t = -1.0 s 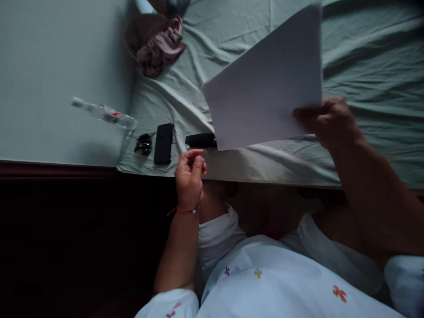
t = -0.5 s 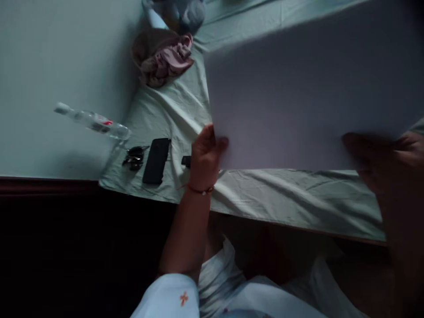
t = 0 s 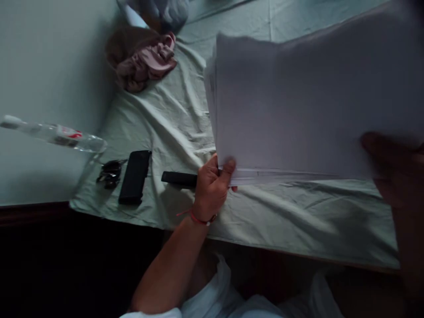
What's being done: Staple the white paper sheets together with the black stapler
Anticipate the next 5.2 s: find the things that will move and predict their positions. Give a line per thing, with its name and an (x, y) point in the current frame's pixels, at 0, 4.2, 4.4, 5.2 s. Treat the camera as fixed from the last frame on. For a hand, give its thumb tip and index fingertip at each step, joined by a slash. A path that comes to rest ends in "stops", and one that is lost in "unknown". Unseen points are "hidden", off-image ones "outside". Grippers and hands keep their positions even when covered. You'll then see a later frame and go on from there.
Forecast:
stack of white paper sheets: (310, 106) (311, 108) (315, 115) (296, 154)
left hand: (238, 159)/(234, 163) (239, 160)/(238, 153) (233, 156)/(237, 152) (170, 141)/(178, 144)

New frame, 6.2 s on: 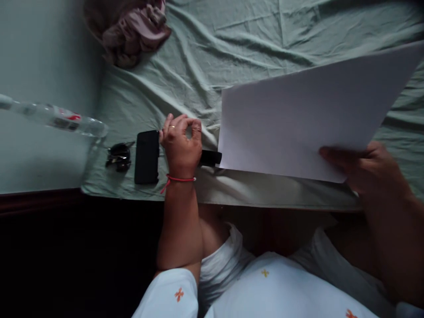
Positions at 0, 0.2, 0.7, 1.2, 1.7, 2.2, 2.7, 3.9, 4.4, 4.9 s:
stack of white paper sheets: (305, 121) (304, 121) (303, 120) (313, 116) (326, 122) (328, 108) (337, 87) (326, 77) (317, 91) (327, 124)
black stapler: (206, 158) (213, 159) (217, 160) (188, 144) stops
left hand: (201, 122)/(201, 125) (213, 128)/(213, 122) (216, 138)/(219, 122) (188, 118)/(186, 118) (246, 128)/(242, 121) (254, 135)/(245, 139) (252, 135)/(233, 149) (238, 129)/(224, 126) (239, 126)/(228, 127) (241, 154)/(232, 143)
right hand: (325, 153)/(328, 149) (324, 152)/(329, 152) (324, 152)/(327, 153) (340, 152)/(344, 150) (361, 155)/(361, 149) (367, 140)/(367, 133) (378, 136)/(378, 128) unknown

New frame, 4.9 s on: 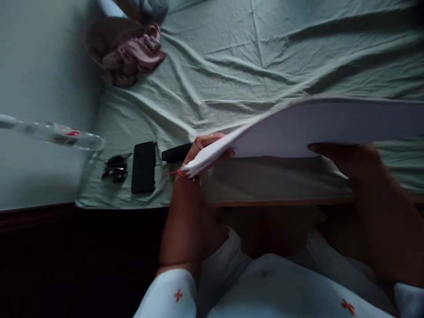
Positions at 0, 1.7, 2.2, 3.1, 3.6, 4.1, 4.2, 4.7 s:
stack of white paper sheets: (298, 128) (280, 119) (281, 117) (275, 118) (272, 120) stops
black stapler: (179, 153) (179, 153) (179, 153) (179, 153) (190, 152) (202, 157) (203, 157) (205, 157)
left hand: (230, 158)/(222, 148) (176, 124)/(189, 131) (207, 135)/(200, 134) (214, 135)/(215, 132) (180, 137)/(181, 147) (192, 144)/(194, 147) (192, 145)/(197, 149) (197, 136)/(199, 130)
right hand: (315, 148)/(324, 138) (306, 145)/(307, 149) (327, 131)/(317, 130) (315, 138)/(316, 139) (304, 139)/(303, 136) (301, 140)/(299, 137) stops

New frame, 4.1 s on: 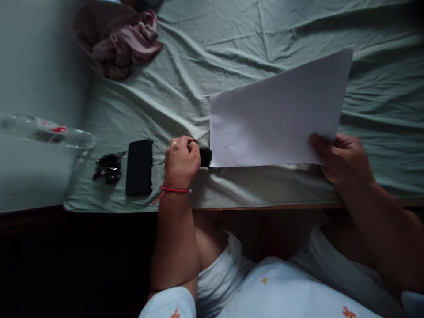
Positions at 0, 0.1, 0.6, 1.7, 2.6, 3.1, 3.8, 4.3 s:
stack of white paper sheets: (282, 117) (282, 116) (280, 116) (281, 125) (278, 126) (280, 123) stops
black stapler: (204, 157) (205, 157) (208, 157) (194, 155) stops
left hand: (193, 143)/(196, 146) (194, 144)/(198, 148) (199, 133)/(200, 128) (154, 157)/(130, 149) (146, 176)/(115, 174) unknown
right hand: (314, 140)/(311, 136) (315, 139)/(311, 136) (313, 140)/(310, 137) (316, 145)/(311, 144) (315, 145)/(311, 145) stops

